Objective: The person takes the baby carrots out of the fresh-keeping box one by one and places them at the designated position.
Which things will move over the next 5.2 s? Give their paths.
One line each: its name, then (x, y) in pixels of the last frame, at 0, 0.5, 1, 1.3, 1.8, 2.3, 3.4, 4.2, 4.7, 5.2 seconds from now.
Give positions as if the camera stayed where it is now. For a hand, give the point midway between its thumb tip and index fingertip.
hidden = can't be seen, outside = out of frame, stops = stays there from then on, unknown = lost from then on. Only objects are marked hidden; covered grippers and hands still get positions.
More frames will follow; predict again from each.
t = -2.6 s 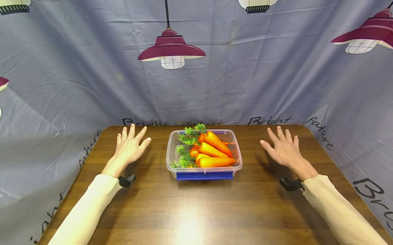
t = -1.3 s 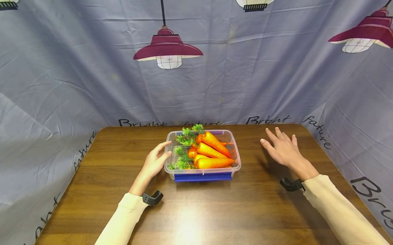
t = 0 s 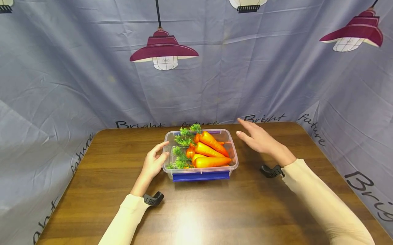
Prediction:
orange carrot with green top: (212, 142) (212, 142) (211, 141) (210, 141) (212, 139) (238, 128) (239, 153) (232, 153) stops
right hand: (242, 125) (214, 130) (208, 137) (209, 138) (211, 134) (241, 116) (242, 143) stops

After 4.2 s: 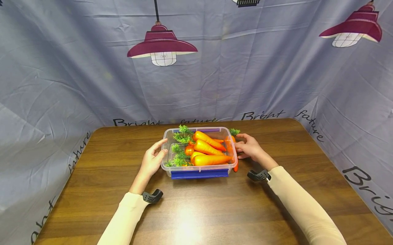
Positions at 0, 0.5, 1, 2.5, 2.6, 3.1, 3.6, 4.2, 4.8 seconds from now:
orange carrot with green top: (209, 160) (209, 160) (209, 160) (209, 160) (209, 160) (208, 160) (207, 159) (211, 145) (220, 138)
right hand: (239, 141) (238, 143) (240, 142) (211, 157) (211, 158) (209, 160) (209, 159) (211, 141) (222, 129)

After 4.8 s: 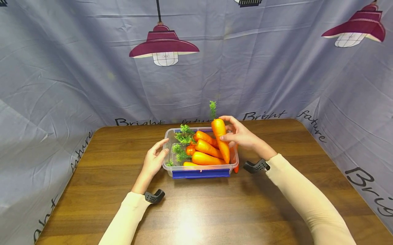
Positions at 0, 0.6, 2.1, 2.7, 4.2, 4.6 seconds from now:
orange carrot with green top: (221, 138) (246, 136) (246, 151) stops
right hand: (224, 129) (250, 126) (250, 140) (250, 141) (239, 125) (218, 130)

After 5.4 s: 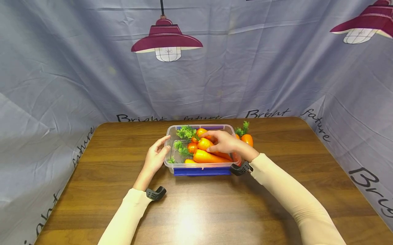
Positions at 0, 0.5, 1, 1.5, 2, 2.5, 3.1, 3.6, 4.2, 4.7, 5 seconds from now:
orange carrot with green top: (211, 146) (211, 147) (220, 137) (244, 122) (263, 139) (260, 149) stops
right hand: (208, 144) (209, 144) (217, 128) (250, 109) (267, 127) (264, 138) (262, 139) (265, 139) stops

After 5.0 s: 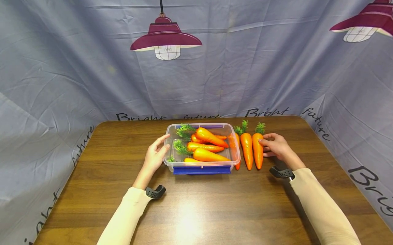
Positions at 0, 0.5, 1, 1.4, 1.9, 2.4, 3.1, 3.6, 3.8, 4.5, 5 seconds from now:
orange carrot with green top: (208, 155) (208, 155) (208, 155) (208, 155) (208, 155) (207, 155) (206, 152) (215, 137) (225, 128) (269, 132) (272, 143)
right hand: (265, 139) (268, 138) (258, 123) (229, 125) (209, 145) (206, 153) (206, 149) (216, 129) (228, 120) (277, 123) (278, 134)

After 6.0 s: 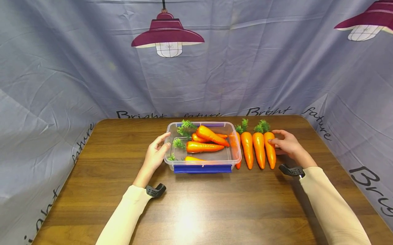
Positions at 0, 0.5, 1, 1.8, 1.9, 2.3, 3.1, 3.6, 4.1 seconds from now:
right hand: (275, 136) (276, 137) (276, 136) (274, 123) (270, 120) (238, 120) (197, 148) (198, 160) (198, 160)

